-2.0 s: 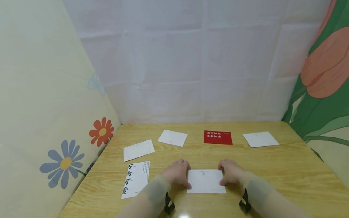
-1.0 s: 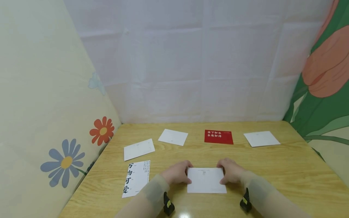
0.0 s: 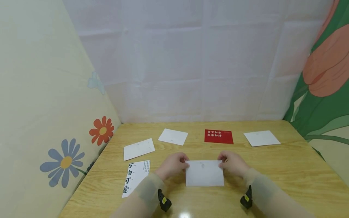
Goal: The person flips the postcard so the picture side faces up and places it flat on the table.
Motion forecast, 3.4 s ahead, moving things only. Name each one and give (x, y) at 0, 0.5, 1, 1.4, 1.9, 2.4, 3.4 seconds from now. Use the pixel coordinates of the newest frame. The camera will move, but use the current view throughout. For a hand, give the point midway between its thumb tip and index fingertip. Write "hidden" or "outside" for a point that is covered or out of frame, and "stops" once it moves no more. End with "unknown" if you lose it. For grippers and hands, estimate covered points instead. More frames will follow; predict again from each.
red postcard with white text and white back: (204, 173) (203, 165) (204, 169) (204, 175) (204, 178) (210, 176) (254, 170)
left hand: (178, 162) (176, 160) (175, 171) (177, 180) (177, 185) (182, 186) (186, 175)
right hand: (207, 162) (208, 159) (209, 170) (209, 181) (208, 187) (201, 188) (246, 180)

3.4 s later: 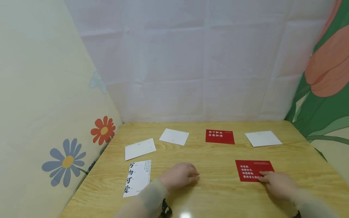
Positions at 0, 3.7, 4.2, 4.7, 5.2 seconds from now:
red postcard with white text and white back: (256, 171) hidden hidden (301, 170) (301, 170)
blue-bordered postcard with white back: (141, 149) (193, 178) (202, 181) stops
left hand: (188, 176) (208, 190) (218, 194) (204, 183) (181, 173)

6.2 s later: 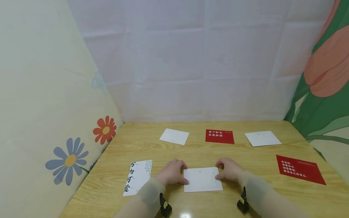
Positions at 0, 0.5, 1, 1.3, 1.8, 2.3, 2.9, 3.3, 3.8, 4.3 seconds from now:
blue-bordered postcard with white back: (202, 179) (203, 180) (204, 180) (203, 177) (202, 164) (202, 168) (202, 171) (202, 171) (201, 169) (191, 166)
left hand: (177, 174) (177, 175) (178, 172) (178, 168) (177, 158) (177, 171) (176, 177) (177, 178) (184, 176) (186, 175)
right hand: (204, 171) (204, 172) (205, 170) (206, 166) (207, 157) (208, 172) (208, 179) (207, 181) (202, 181) (190, 179)

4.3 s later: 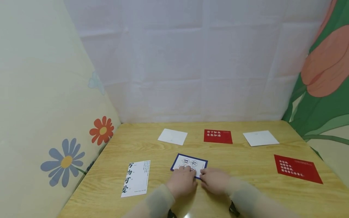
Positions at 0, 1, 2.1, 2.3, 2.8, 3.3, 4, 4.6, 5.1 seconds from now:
blue-bordered postcard with white back: (189, 167) (171, 157) (162, 153) (162, 153) (156, 152) (150, 149) stops
navy postcard with white text and white back: (261, 138) (261, 138) (261, 138) (261, 138) (260, 141) (251, 148) (234, 168) (215, 175) (211, 177)
left hand: (185, 175) (168, 167) (159, 163) (159, 163) (153, 161) (148, 157) (150, 155) (180, 167) (183, 171)
right hand: (189, 179) (206, 169) (236, 149) (239, 147) (236, 150) (229, 161) (207, 180) (188, 188) (187, 191)

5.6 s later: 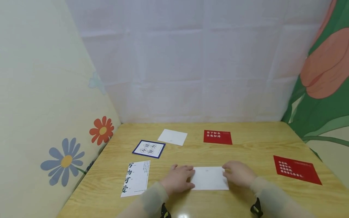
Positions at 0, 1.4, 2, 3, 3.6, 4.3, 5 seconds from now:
navy postcard with white text and white back: (209, 178) (205, 182) (205, 182) (206, 182) (204, 178) (202, 165) (203, 174)
left hand: (184, 177) (180, 176) (179, 176) (180, 174) (179, 169) (177, 159) (177, 181)
right hand: (211, 171) (206, 173) (207, 174) (206, 172) (206, 168) (207, 158) (207, 183)

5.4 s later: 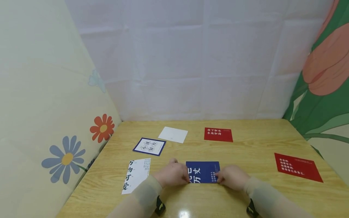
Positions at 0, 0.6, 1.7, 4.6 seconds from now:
white postcard: (173, 134) (173, 134) (173, 134) (191, 158)
left hand: (177, 181) (182, 176) (194, 176) (197, 172)
right hand: (206, 182) (201, 192) (192, 204) unknown

